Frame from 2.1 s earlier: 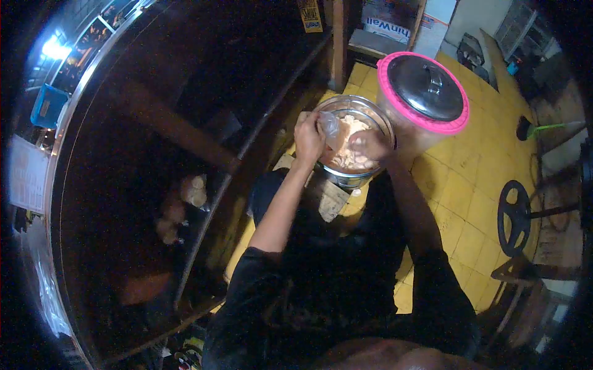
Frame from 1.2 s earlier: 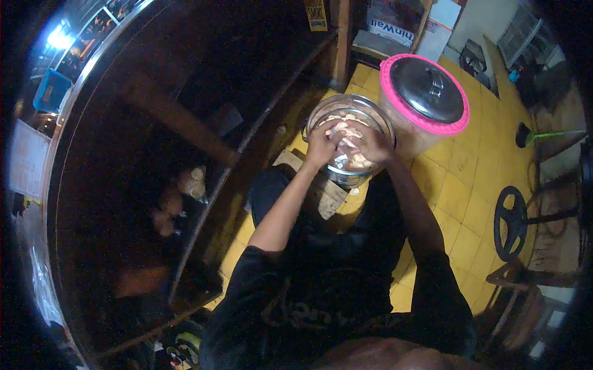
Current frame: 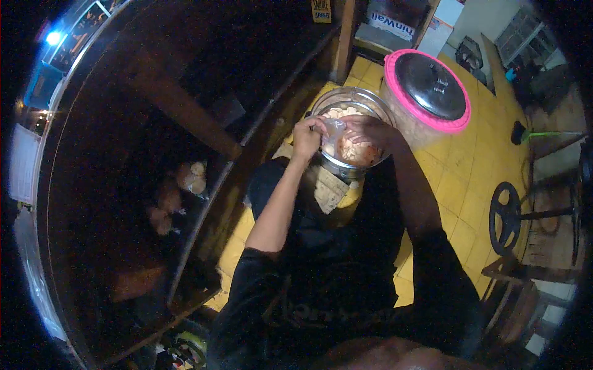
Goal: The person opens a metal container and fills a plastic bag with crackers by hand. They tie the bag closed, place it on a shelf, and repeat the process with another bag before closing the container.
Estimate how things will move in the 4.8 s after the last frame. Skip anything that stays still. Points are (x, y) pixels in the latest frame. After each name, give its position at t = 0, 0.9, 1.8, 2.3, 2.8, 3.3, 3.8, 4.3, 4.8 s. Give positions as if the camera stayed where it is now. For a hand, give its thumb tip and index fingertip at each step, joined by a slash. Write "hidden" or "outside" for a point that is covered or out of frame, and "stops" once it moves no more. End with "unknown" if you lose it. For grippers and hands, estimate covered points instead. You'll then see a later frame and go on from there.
clear plastic bag of crackers: (332, 136) (344, 142) (353, 143) (337, 138) (329, 134) (353, 145) (351, 146) (350, 147) (353, 143)
left hand: (321, 125)/(325, 124) (339, 121)/(339, 122) (357, 142)/(362, 125) (329, 123)/(334, 122) (317, 119)/(322, 117) (358, 128)/(354, 120) (354, 132)/(353, 124) (346, 130)/(351, 126) (343, 124)/(343, 112)
right hand: (347, 130)/(343, 126) (359, 126)/(361, 108) (357, 135)/(358, 112) (353, 133)/(351, 114) (352, 155)/(355, 150) (352, 135)/(349, 123) (354, 136)/(355, 129) (351, 135)/(356, 129) (356, 135)/(353, 125)

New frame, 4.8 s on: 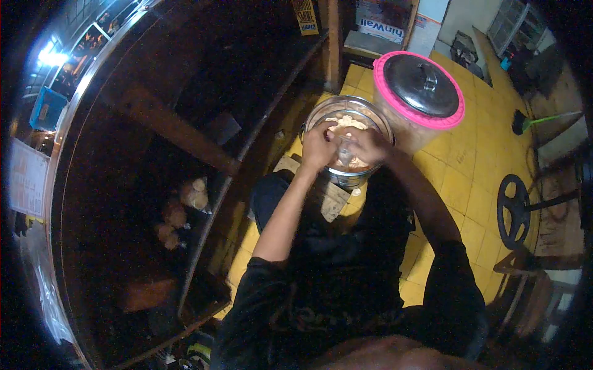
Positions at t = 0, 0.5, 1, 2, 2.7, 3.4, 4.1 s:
clear plastic bag of crackers: (344, 152) (348, 158) (345, 172) (312, 162) (332, 207) (326, 221) (328, 214)
left hand: (333, 133)/(332, 121) (355, 154)/(356, 148) (347, 165)/(345, 163) (314, 171)/(322, 183) (319, 196)/(319, 185) (318, 203)/(315, 189) (320, 194)/(317, 188)
right hand: (345, 143)/(342, 134) (359, 135)/(356, 122) (352, 135)/(337, 137) (348, 182)/(347, 182) (333, 174)/(333, 173) (328, 193)/(325, 188) (329, 187)/(328, 182)

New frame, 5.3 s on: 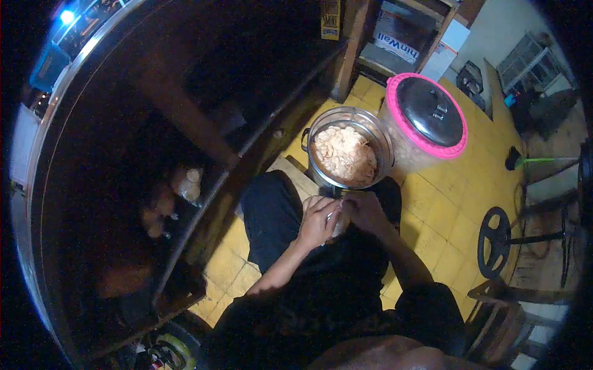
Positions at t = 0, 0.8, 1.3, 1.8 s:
clear plastic bag of crackers: (338, 220) (339, 222) (331, 232) (323, 229)
round metal pot lid: (429, 111) (429, 111) (428, 111) (387, 108)
left hand: (338, 209)/(340, 201) (338, 216)/(342, 206) (326, 213)/(332, 216) (322, 211)/(326, 214)
right hand: (344, 201)/(344, 199) (340, 212)/(337, 208) (434, 95)/(445, 87) (395, 103)/(397, 87)

